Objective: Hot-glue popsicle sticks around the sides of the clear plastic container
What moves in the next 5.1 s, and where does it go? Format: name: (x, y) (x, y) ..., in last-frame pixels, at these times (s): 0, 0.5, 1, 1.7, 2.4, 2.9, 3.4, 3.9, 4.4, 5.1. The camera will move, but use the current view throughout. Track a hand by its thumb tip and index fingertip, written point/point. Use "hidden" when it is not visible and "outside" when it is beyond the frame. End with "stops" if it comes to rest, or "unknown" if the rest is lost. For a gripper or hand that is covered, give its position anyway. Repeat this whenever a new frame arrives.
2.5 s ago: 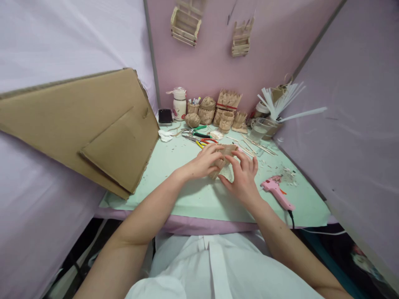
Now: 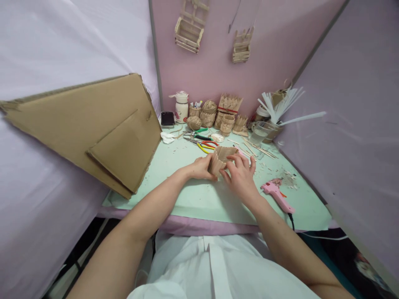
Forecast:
right hand: (224, 168)/(223, 169) (224, 166)/(223, 169) (223, 171)/(223, 169) (223, 174)/(223, 169) (226, 175)/(225, 162) (226, 175)/(224, 162) (226, 175)/(224, 162) (225, 176)/(224, 162) (224, 175)/(229, 158) (229, 173)/(225, 165)

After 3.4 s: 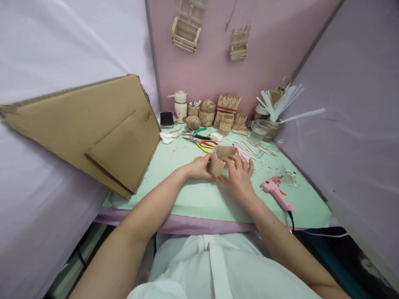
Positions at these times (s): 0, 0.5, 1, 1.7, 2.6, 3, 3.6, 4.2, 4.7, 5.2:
right hand: (225, 174)/(223, 161) (225, 175)/(223, 161) (223, 174)/(227, 157) (227, 172)/(223, 164) (230, 175)/(243, 159) (230, 175)/(243, 159) (228, 177)/(241, 160) (235, 176)/(240, 160) (270, 143)/(270, 144) (254, 146)/(256, 144)

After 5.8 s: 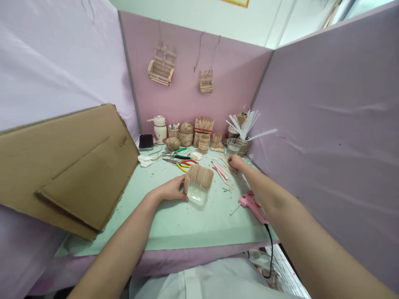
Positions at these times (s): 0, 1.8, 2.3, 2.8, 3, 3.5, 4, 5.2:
pink hot glue gun: (252, 206) (252, 206) (252, 206) (252, 206) (252, 206) (252, 206) (253, 206) (215, 213)
wooden popsicle stick: hidden hidden (227, 155) (184, 227) (180, 226) (182, 231) (179, 211) (177, 208)
left hand: (188, 201)/(194, 184) (188, 202)/(193, 181) (187, 192)/(189, 168) (184, 236)/(185, 231) (176, 231)/(179, 228) (173, 237)/(175, 232) (173, 214)/(175, 212) (170, 211)/(170, 208)

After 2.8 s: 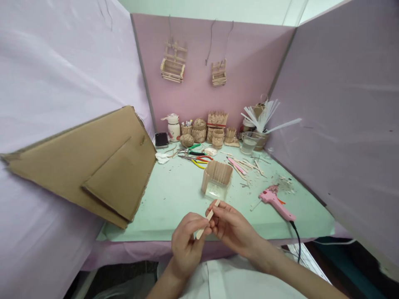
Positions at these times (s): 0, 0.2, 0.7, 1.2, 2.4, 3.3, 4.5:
pink hot glue gun: (275, 202) (275, 202) (275, 202) (275, 201) (238, 206) (231, 210) (233, 206)
wooden popsicle stick: (208, 219) (203, 218) (205, 223) (200, 204) stops
left hand: (207, 228)/(209, 223) (199, 223)/(202, 219) (196, 228)/(199, 224) (195, 207)/(196, 205) (191, 204)/(190, 201) stops
right hand: (214, 205)/(212, 210) (218, 205)/(216, 207) (216, 209)/(215, 213) (273, 199)/(277, 196) (241, 211)/(231, 219) (235, 212)/(231, 226) (236, 208)/(235, 223)

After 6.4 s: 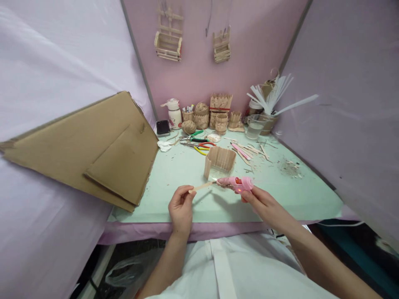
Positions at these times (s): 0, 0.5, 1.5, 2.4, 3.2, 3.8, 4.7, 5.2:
pink hot glue gun: (240, 185) (289, 169) (287, 186) stops
wooden popsicle stick: (200, 187) (201, 188) (214, 191) (225, 175) (221, 172) stops
left hand: (193, 190)/(192, 189) (193, 190)/(192, 188) (213, 190)/(216, 178) (218, 168)/(225, 160) stops
right hand: (240, 188)/(243, 200) (284, 171)/(288, 178) (223, 188)/(222, 194) (232, 167)/(232, 170) (225, 165)/(225, 166) stops

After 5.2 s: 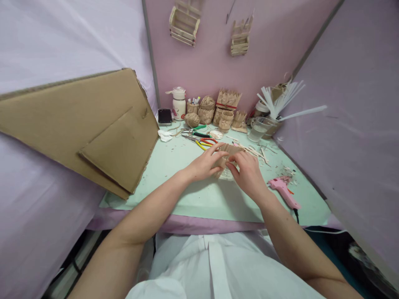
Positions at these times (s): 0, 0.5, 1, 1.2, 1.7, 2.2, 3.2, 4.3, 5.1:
left hand: (220, 168)/(230, 156) (220, 168)/(230, 156) (220, 179)/(218, 140) (220, 177)/(218, 143) (220, 178)/(221, 148) (220, 178)/(221, 148) (219, 171)/(217, 145) stops
right hand: (228, 163)/(228, 163) (228, 163)/(227, 163) (227, 164)/(227, 164) (227, 164)/(227, 164) (227, 164)/(228, 164) (227, 165)/(227, 162) (221, 168)/(247, 147) (221, 169)/(222, 155) (222, 169)/(222, 155)

